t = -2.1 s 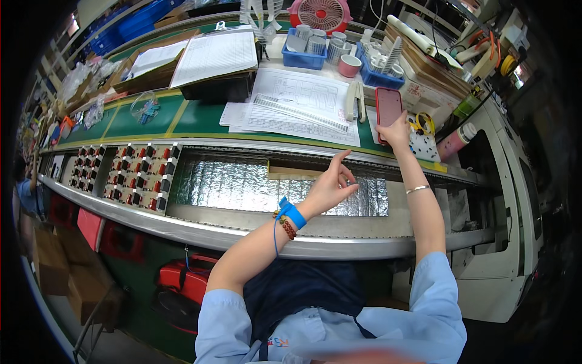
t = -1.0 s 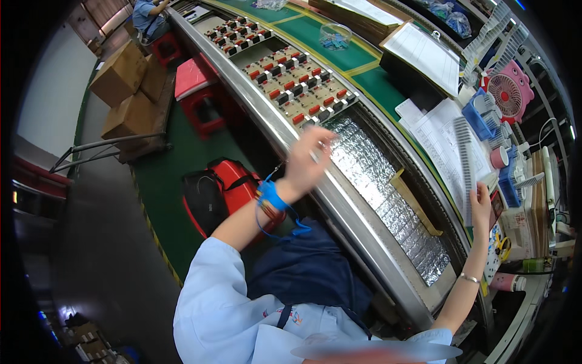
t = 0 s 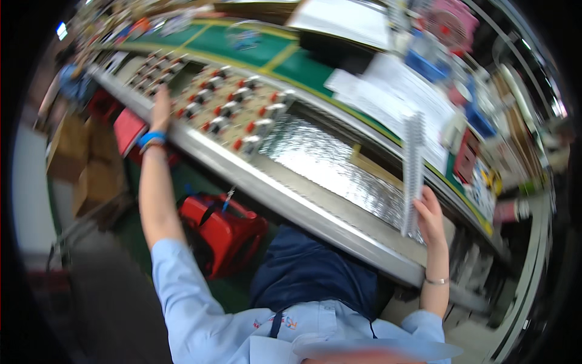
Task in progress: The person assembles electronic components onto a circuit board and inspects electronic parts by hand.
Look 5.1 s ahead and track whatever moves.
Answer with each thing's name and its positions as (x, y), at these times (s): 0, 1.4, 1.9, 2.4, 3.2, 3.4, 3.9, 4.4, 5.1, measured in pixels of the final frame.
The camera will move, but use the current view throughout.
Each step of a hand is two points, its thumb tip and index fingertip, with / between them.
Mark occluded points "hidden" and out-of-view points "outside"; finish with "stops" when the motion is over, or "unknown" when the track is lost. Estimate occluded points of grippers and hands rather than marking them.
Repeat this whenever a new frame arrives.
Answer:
white strip of barcode labels: (413, 173) (386, 241) (385, 266) (379, 264) (385, 264) stops
circuit board panel with red and black components: (227, 107) (361, 178) stops
left hand: (160, 88)/(164, 90) (354, 222)/(359, 201) (363, 244)/(365, 240) (355, 244)/(356, 243) (359, 248)/(360, 246) (359, 248)/(361, 246) (363, 245)/(363, 245) (364, 245)/(361, 248) (358, 244)/(359, 238)
right hand: (415, 201)/(414, 190) (410, 266)/(404, 257) (385, 262)/(386, 238) (393, 251)/(394, 248) (403, 218)/(406, 209) (417, 201)/(420, 196) (385, 250)/(386, 239) (432, 194)/(437, 187) (397, 163)/(400, 157)

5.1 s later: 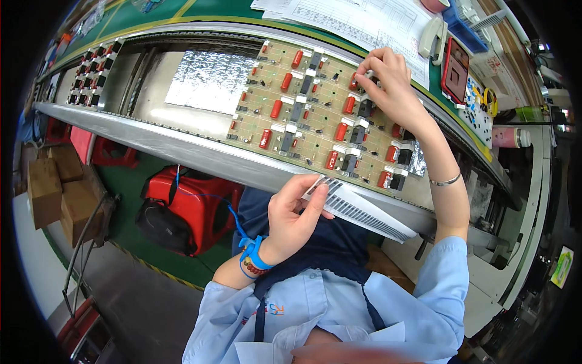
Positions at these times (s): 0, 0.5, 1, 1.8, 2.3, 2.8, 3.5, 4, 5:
white strip of barcode labels: (362, 210) (360, 207) (364, 211) (369, 212) (363, 215) (351, 211) (352, 213) (290, 176) (274, 195)
left hand: (325, 189)/(327, 181) (323, 184)/(325, 186) (323, 189)/(328, 195) (332, 194)/(337, 190) (332, 197)/(336, 194) (320, 192)/(322, 192) (315, 196)/(316, 195) (190, 164)/(198, 165) (344, 217)/(338, 186)
right hand: (361, 81)/(364, 74) (338, 188)/(336, 172) (383, 128)/(383, 118) (373, 142)/(373, 133) (355, 182)/(359, 168) (335, 179)/(337, 166) (339, 150)/(342, 136) (400, 197)/(401, 169) (358, 216)/(361, 193)

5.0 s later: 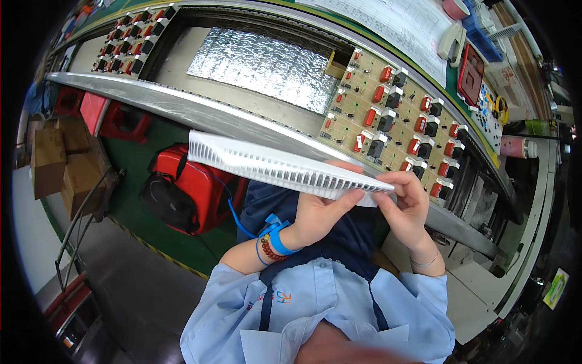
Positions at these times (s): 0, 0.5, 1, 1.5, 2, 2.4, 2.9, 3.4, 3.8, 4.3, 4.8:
white strip of barcode labels: (291, 170) (286, 182) (284, 184) (262, 185) (261, 182) (261, 177) (265, 172) (275, 163) (273, 163) (274, 165) (271, 195)
left hand: (360, 198)/(356, 167) (365, 191)/(363, 184) (364, 191)/(357, 184) (366, 194)/(359, 190) (360, 190)/(351, 188) (357, 185)/(350, 182) (362, 181)/(360, 174) (366, 176)/(364, 173) (358, 179)/(356, 175) (355, 182)/(356, 177) (366, 204)/(376, 202)
right hand: (373, 200)/(378, 176) (369, 190)/(373, 187) (368, 190)/(371, 189) (378, 199)/(381, 187) (404, 135)/(409, 122) (415, 117)/(418, 111) (388, 177)/(391, 162) (394, 183)/(395, 180) (428, 99)/(431, 93) (408, 184)/(408, 172) (409, 184)/(410, 172)

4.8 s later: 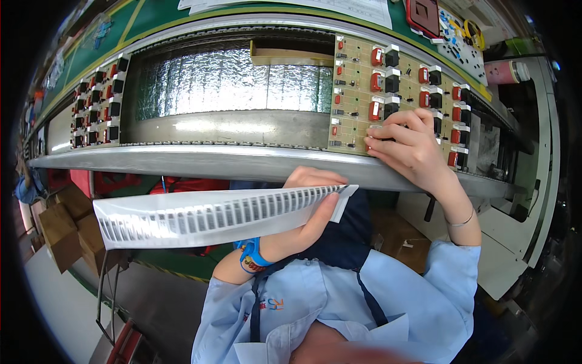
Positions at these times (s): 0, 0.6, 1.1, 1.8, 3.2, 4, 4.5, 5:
white strip of barcode labels: (223, 217) (261, 238) (255, 229) (235, 222) (219, 132) (263, 129) (255, 205) (266, 254)
circuit board panel with red and black components: (405, 103) (404, 106) (403, 107) (391, 105) (389, 104) (391, 103) (376, 103) (373, 103)
left hand: (327, 194)/(337, 189) (343, 192)/(344, 183) (339, 188)/(343, 181) (328, 192)/(331, 182) (346, 115)/(325, 85) (372, 128)/(378, 84) (348, 181)/(353, 144) (349, 228)/(343, 212)
right hand: (379, 153)/(376, 140) (488, 128)/(483, 119) (475, 124)/(462, 131) stops

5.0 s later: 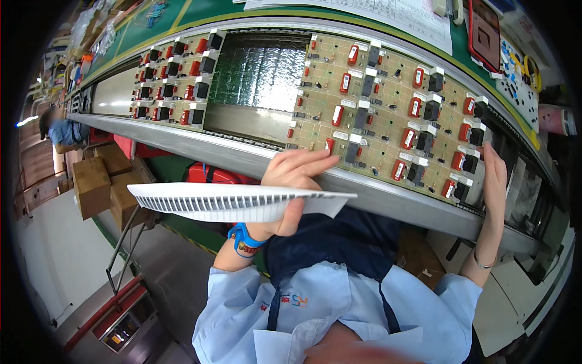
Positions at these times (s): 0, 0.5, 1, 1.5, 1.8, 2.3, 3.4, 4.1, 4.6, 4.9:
white strip of barcode labels: (241, 201) (272, 228) (276, 236) (265, 216) (258, 219) (251, 218) (238, 218) (224, 211) (218, 208) (217, 207)
left hand: (310, 201)/(317, 193) (357, 226)/(361, 208) (357, 220)/(364, 196) (328, 222)/(345, 200) (318, 222)/(340, 198) (313, 223)/(335, 197) (298, 222)/(318, 197) (279, 218)/(302, 192) (268, 208)/(288, 189) (262, 208)/(279, 185)
right hand: (487, 145)/(476, 154) (486, 146)/(476, 154) (488, 147)/(477, 156) (416, 157)/(417, 143) (395, 149)/(395, 138) (408, 114)/(411, 108) (413, 79)/(418, 75) (439, 77)/(443, 72) (462, 112)/(456, 90) (462, 113)/(458, 92)

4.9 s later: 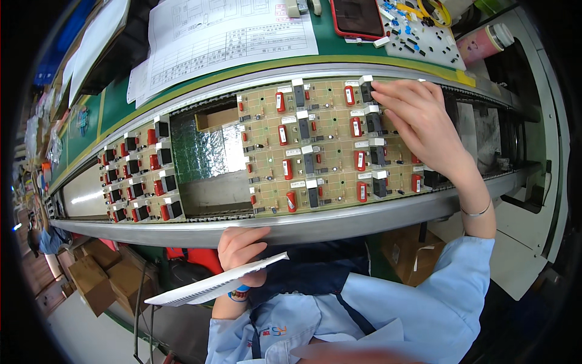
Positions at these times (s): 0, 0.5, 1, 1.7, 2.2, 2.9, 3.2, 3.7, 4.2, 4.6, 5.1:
white strip of barcode labels: (218, 283) (214, 283) (209, 283) (201, 284) (207, 287) (217, 303) (263, 309) (272, 298) (266, 291) (258, 291) (234, 285)
circuit board panel with red and black components: (332, 145) (332, 145) (332, 145) (336, 144) (329, 143) (298, 148) (305, 150) (286, 153) (274, 154) (265, 155) (266, 153)
left hand: (253, 272)/(259, 245) (246, 268)/(252, 243) (244, 259)/(245, 244) (230, 263)/(233, 245) (228, 278)/(235, 248) (245, 289)/(249, 257) (329, 279)/(333, 253) (342, 265)/(349, 236) (329, 259)/(329, 228) (319, 261)/(324, 232) (293, 280)/(298, 249)
right hand: (393, 114)/(384, 97) (397, 151)/(387, 135) (404, 194)/(394, 180) (461, 131)/(448, 129) (444, 133)/(436, 142) (419, 140)/(417, 147) (423, 141)/(422, 148) (397, 145)/(403, 149) (382, 150)/(388, 148) (380, 154)/(386, 149) (392, 148)/(391, 132)

